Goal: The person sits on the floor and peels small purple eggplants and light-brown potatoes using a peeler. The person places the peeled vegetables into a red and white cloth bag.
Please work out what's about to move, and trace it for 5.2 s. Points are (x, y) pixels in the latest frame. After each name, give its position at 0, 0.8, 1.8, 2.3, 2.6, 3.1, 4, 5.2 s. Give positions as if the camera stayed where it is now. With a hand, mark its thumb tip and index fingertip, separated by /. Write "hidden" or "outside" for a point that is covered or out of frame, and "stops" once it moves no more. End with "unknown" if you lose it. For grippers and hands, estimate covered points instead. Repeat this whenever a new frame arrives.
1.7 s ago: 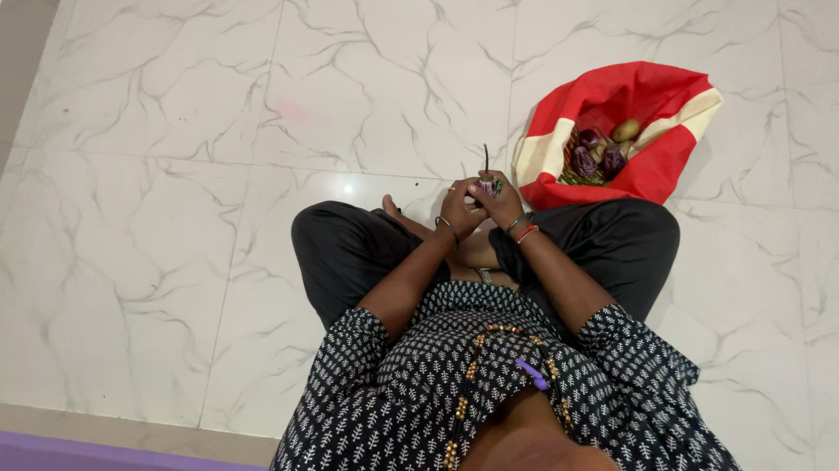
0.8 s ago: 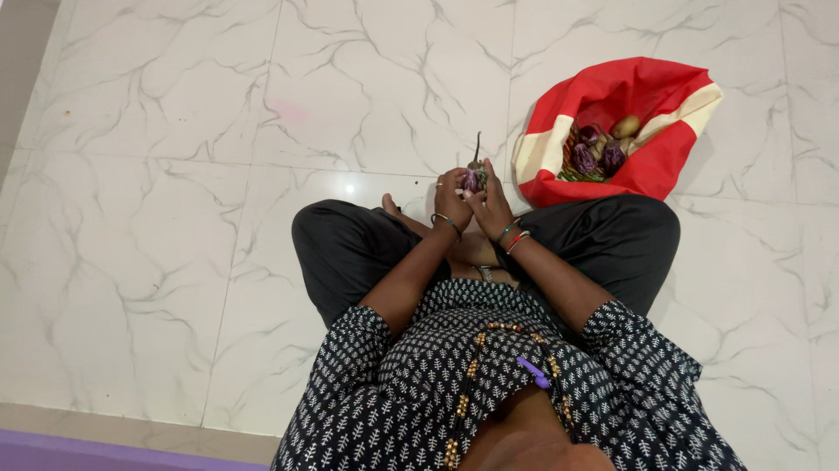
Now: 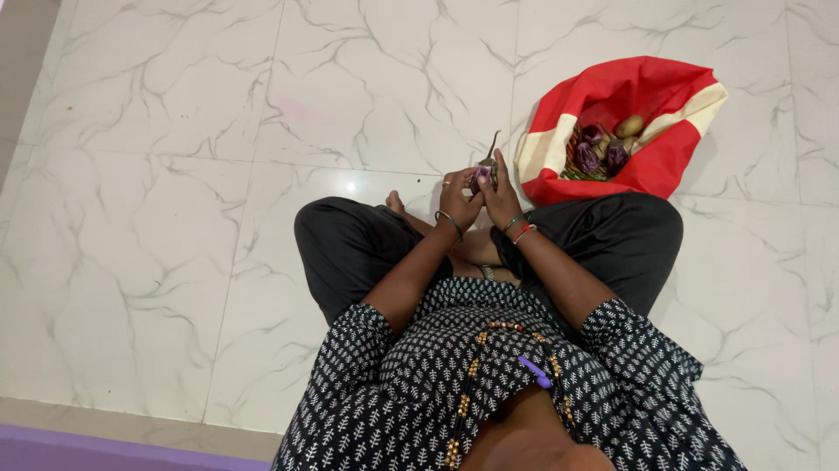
small purple eggplant with long stem: (485, 174) (478, 194) (477, 196) (473, 187) (483, 189) (481, 191) (488, 200) (471, 192)
left hand: (485, 189)/(476, 168) (472, 179)/(472, 194) (464, 181)/(468, 197) (460, 176)/(470, 182) (475, 185)/(476, 172) (484, 199)/(481, 168) (492, 211)/(486, 183) (468, 179)/(462, 188)
right hand: (482, 178)/(498, 151) (478, 200)/(478, 173) (470, 214)/(468, 186) (479, 182)/(476, 177) (490, 168)/(481, 184) (493, 171)/(477, 189) (488, 179)/(493, 173) (470, 204)/(471, 176)

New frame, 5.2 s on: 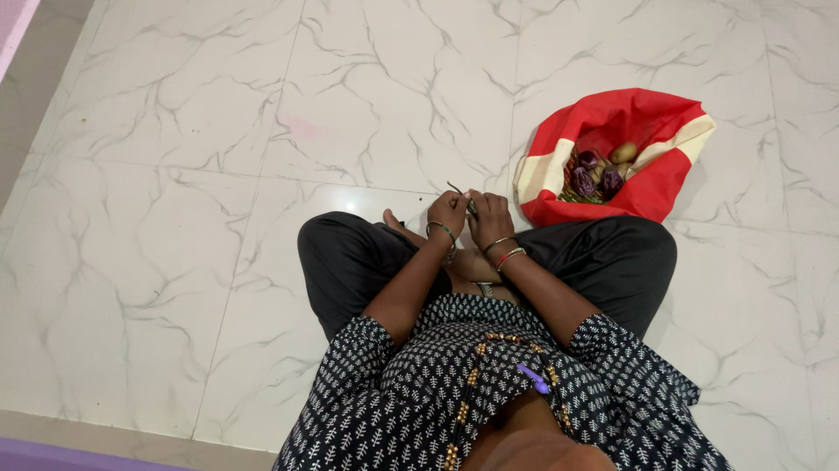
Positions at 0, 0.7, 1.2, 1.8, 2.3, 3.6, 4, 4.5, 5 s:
small purple eggplant with long stem: (471, 207) (472, 211) (469, 204) (480, 215) (477, 208) (490, 200) (493, 199) (470, 211) (471, 214)
left hand: (468, 194)/(462, 204) (461, 195)/(459, 201) (456, 191)/(456, 197) (485, 206)/(474, 202) (483, 219)/(474, 193) (484, 217)/(478, 197) (477, 205)/(474, 206) (463, 198)/(459, 203) (461, 200)/(459, 196)
right hand: (470, 218)/(471, 191) (460, 222)/(468, 197) (477, 193)/(473, 196) (491, 189)/(471, 198) (482, 193)/(478, 193) (487, 188)/(485, 186) (476, 200)/(489, 188) (471, 216)/(469, 192) (461, 222)/(467, 196)

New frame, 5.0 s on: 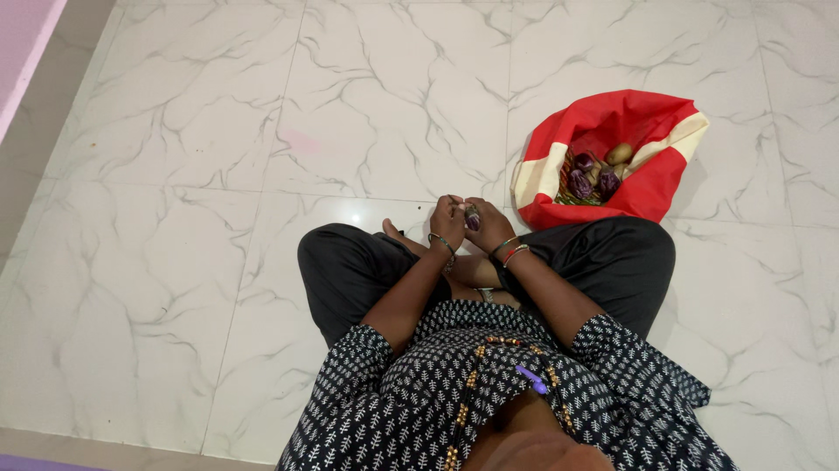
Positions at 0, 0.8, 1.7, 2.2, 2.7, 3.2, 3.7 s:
small purple eggplant with long stem: (472, 220) (490, 214) (467, 214) stops
left hand: (461, 206)/(460, 202) (478, 212)/(481, 204) (458, 201)/(460, 202) (462, 200)/(467, 197) (459, 196)/(461, 196) (462, 200)/(464, 203) (462, 201)/(464, 196)
right hand: (462, 228)/(467, 202) (496, 192)/(485, 199) (463, 226)/(468, 191) stops

